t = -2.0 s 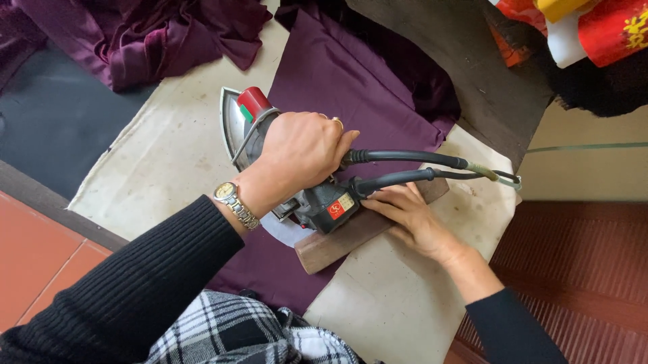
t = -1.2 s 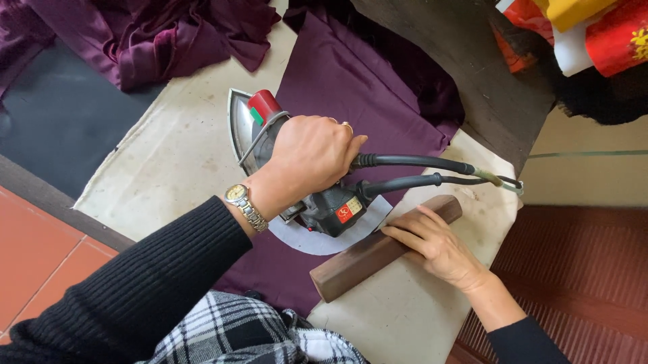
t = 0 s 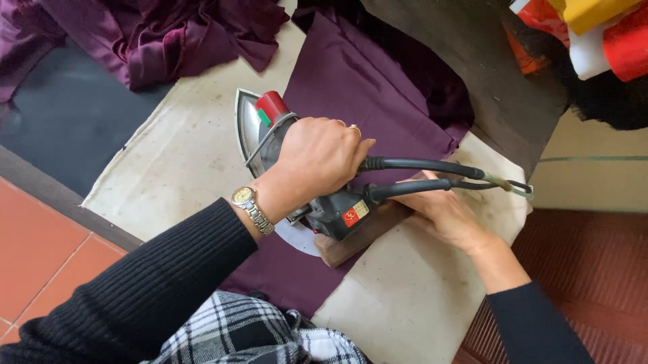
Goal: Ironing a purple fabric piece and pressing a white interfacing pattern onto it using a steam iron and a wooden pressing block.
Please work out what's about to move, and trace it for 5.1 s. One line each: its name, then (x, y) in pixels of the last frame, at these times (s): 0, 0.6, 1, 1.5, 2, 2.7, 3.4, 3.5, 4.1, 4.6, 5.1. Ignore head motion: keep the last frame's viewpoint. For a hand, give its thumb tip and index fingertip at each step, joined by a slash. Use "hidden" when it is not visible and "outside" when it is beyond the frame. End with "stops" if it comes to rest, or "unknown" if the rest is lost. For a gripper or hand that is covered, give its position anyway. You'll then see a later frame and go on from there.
steam iron: (304, 182) (304, 182) (304, 182) (296, 173) stops
wooden pressing block: (377, 220) (365, 240) (366, 243) (366, 243) (364, 238) (364, 238) (364, 236) (365, 236) (365, 238) (364, 238) (362, 247)
left hand: (366, 142)/(343, 147) (368, 144)/(343, 149) (379, 140)/(345, 149) (348, 297)/(332, 292) (352, 267)/(371, 260) (351, 270)/(363, 262) (345, 272)/(363, 264) (345, 271)/(363, 264) (344, 266)/(361, 259) (349, 263)/(367, 257) (359, 264)/(373, 259)
right hand: (407, 215)/(390, 194) (371, 253)/(370, 224) (373, 241)/(370, 227) (272, 135)/(295, 138) (261, 127)/(299, 144) (259, 129)/(296, 145) (260, 136)/(298, 135) (263, 137)/(298, 132) (262, 139)/(298, 133) (260, 138)/(298, 133) (258, 130)/(302, 133)

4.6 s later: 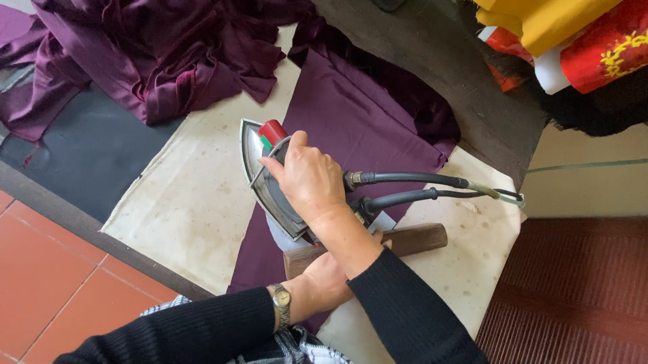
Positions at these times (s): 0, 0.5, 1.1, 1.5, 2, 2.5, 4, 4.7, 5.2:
steam iron: (293, 188) (295, 188) (299, 193) (306, 203) (337, 266) (437, 292) (500, 182) stops
wooden pressing block: (366, 251) (364, 259) (224, 258) (205, 261) (132, 164) (295, 187) (261, 197) (276, 194) (292, 178)
left hand: (352, 277)/(369, 270) (362, 276)/(376, 271) (225, 279)/(265, 254) (205, 280)/(227, 249) (147, 190)/(157, 153) (277, 185)/(313, 192) (242, 171)/(279, 174) (268, 168)/(293, 180) (280, 151)/(309, 167)
right hand: (263, 159)/(297, 154) (261, 152)/(301, 153) (268, 153)/(295, 164) (273, 168)/(303, 178) (317, 274)/(353, 263) (435, 302)/(442, 278) (531, 134)/(520, 172) (526, 133)/(518, 172) (525, 135)/(518, 173)

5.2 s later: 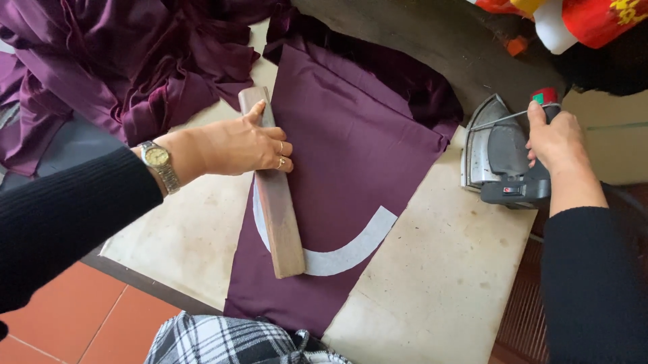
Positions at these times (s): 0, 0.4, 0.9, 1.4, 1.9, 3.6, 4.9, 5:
wooden pressing block: (271, 182) (266, 207) (256, 237) (305, 234) (175, 180) (202, 158) stops
purple fabric piece with white U-shaped interfacing: (342, 167) (342, 167) (342, 167) (342, 167) (342, 167) outside outside outside
left hand: (258, 155)/(291, 168) (251, 184)/(282, 186) (244, 248)/(263, 217) (296, 257)/(303, 216) (192, 201)/(164, 164) outside unknown
right hand: (534, 103)/(529, 146) (532, 104)/(531, 145) (532, 104)/(531, 145) (528, 106)/(531, 148) (478, 83)/(479, 99) outside outside outside

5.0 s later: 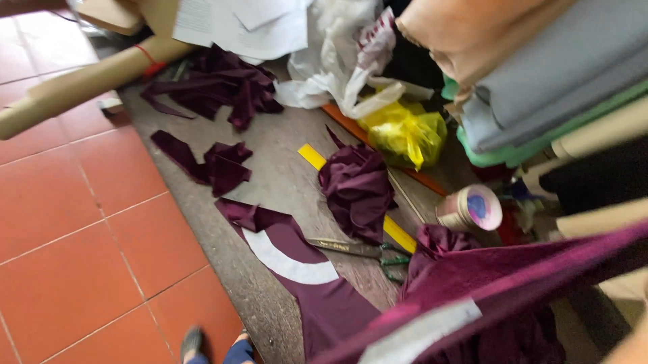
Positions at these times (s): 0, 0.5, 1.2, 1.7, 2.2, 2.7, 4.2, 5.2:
purple fabric piece with white U-shaped interfacing: (486, 298) (344, 255) (373, 214) (373, 214) (373, 214) (404, 273) (310, 231) (310, 231)
purple garment with stitched seams: (496, 344) (496, 344) (496, 344) (496, 344) (496, 344) (496, 344) (490, 355) outside
crumpled bundle of purple fabric scraps: (356, 188) (356, 188) (348, 153) (229, 112) (250, 113) (250, 113) (250, 113) hidden
small purple fabric scrap: (213, 166) (213, 166) (213, 166) (185, 141) (215, 135) hidden hidden hidden
right hand: (605, 204)/(610, 205) (419, 174)/(428, 166) (347, 144)/(348, 120) (215, 94)/(237, 63) (457, 238)/(472, 237) (490, 272)/(487, 273) outside outside

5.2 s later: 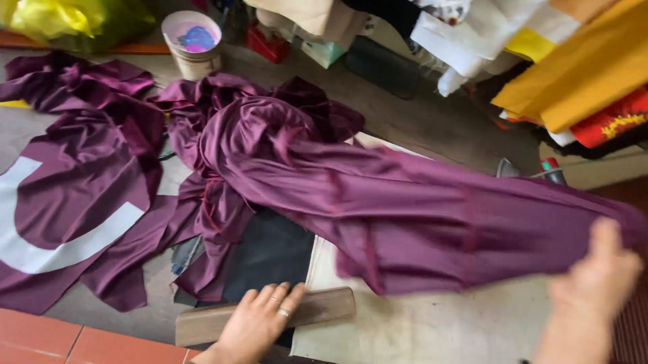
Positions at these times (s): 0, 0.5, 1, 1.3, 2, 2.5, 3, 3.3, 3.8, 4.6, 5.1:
wooden pressing block: (265, 316) (209, 272) (252, 268) stops
purple garment with stitched seams: (405, 212) (452, 267) (403, 248) (395, 249) (442, 233) (379, 241) (379, 242) (367, 251) (341, 259) (602, 241) outside
dark purple velvet fabric: (304, 106) (304, 106) (280, 121) (248, 96) (338, 128) (505, 186) stops
left hand: (281, 314)/(302, 285) (235, 268)/(213, 237) (321, 157)/(340, 128) (262, 107)/(251, 104) (365, 135)/(388, 126) (272, 214)/(283, 196) (445, 276)/(441, 264) (315, 289)/(311, 271) (382, 337)/(386, 284) (640, 216)/outside (615, 192)/outside
right hand: (604, 221)/(586, 239) (638, 290)/(639, 311) (502, 334)/(502, 318) (534, 339)/(531, 335) (594, 323)/(586, 323) (499, 345)/(498, 349) (493, 241)/(486, 241) (487, 240)/(481, 243) (452, 236)/(425, 220) (475, 260)/(451, 227) (423, 277)/(420, 268)

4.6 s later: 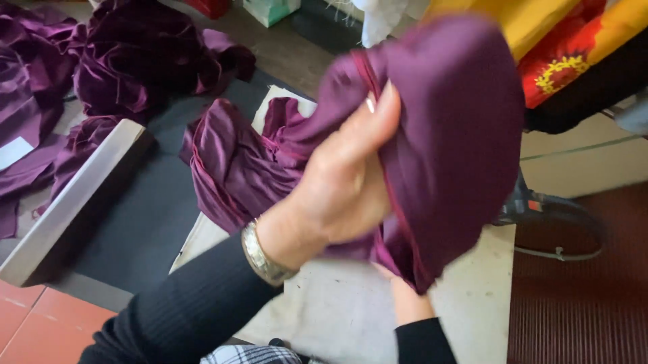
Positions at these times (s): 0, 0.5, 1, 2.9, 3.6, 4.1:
purple garment with stitched seams: (375, 152) (325, 133) (259, 246) (252, 247) (310, 245) (328, 179)
left hand: (393, 105)/(432, 79) (223, 4)/outside (116, 135)/(97, 116) (168, 209)/(179, 194) (317, 204)/(306, 199) unknown
right hand: (353, 222)/(348, 189) (299, 238)/(302, 230) (489, 272)/(485, 278) (408, 286)/(412, 281) (539, 268)/(555, 251) outside

